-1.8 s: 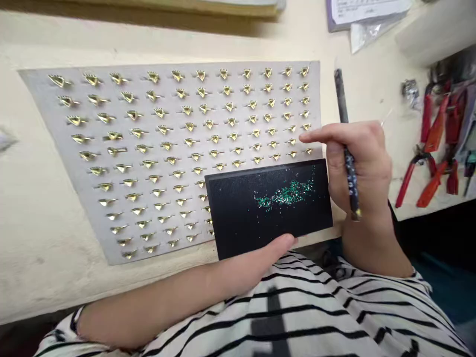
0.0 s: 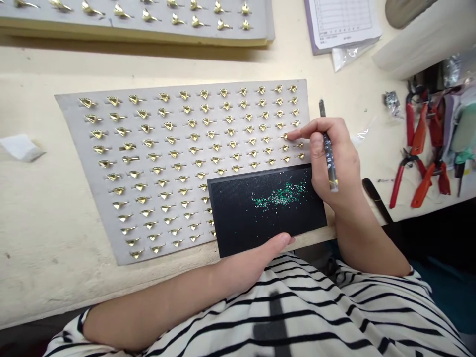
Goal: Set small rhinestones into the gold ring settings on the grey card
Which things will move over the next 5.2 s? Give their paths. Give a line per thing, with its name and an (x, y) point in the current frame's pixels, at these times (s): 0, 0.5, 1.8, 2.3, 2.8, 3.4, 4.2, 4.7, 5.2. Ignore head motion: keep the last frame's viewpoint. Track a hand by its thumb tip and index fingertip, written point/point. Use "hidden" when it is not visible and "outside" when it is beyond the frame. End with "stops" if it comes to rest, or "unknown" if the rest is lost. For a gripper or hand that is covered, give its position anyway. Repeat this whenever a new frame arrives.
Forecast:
dark rhinestone picker pen with white tip: (328, 146) (349, 141) hidden (359, 185) (363, 174) (358, 160) (359, 177) (360, 189) (366, 162)
left hand: (283, 233)/(298, 241) (284, 233)/(300, 242) (287, 233)/(309, 240) stops
right hand: (318, 138)/(300, 134) (336, 136)/(326, 128) unknown

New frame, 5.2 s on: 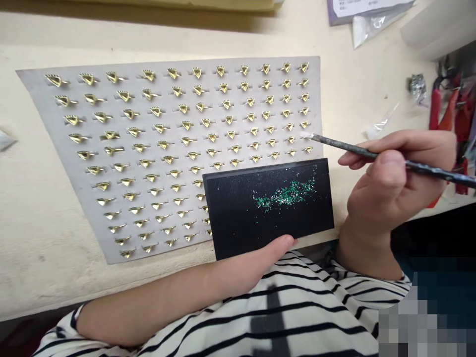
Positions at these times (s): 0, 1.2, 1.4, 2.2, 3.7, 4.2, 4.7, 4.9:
dark rhinestone picker pen with white tip: (389, 160) (382, 159) (382, 160) (381, 159) (386, 201) (386, 183) (387, 165) (384, 162)
right hand: (389, 153)/(370, 149) (373, 150)/(357, 146) (373, 152)/(358, 146) (373, 152)/(357, 147) (435, 204)/(386, 208) unknown

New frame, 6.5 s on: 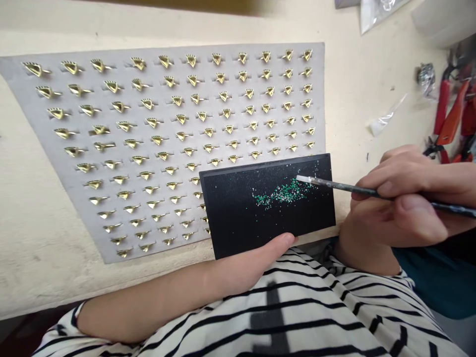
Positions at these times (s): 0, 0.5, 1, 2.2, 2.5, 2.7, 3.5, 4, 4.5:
dark rhinestone picker pen with white tip: hidden (397, 174) (385, 168) hidden hidden hidden (406, 172) (402, 171) (398, 170)

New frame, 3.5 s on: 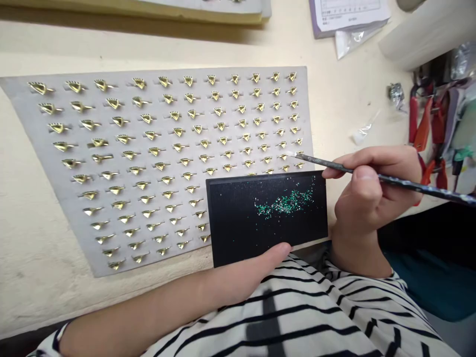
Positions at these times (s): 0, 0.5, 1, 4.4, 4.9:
dark rhinestone picker pen with white tip: (381, 178) (377, 177) (374, 176) hidden (369, 176)

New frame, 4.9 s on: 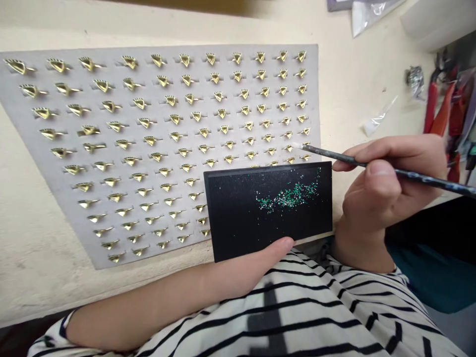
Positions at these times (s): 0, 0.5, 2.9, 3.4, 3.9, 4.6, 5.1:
dark rhinestone picker pen with white tip: (385, 169) (385, 169) hidden hidden (405, 179) (388, 165) (388, 166)
left hand: (289, 240)/(296, 235) (289, 237)/(305, 245) (294, 236)/(305, 251) (293, 233)/(298, 239) (289, 237)/(298, 241) (295, 235)/(298, 231) (295, 235)/(300, 233)

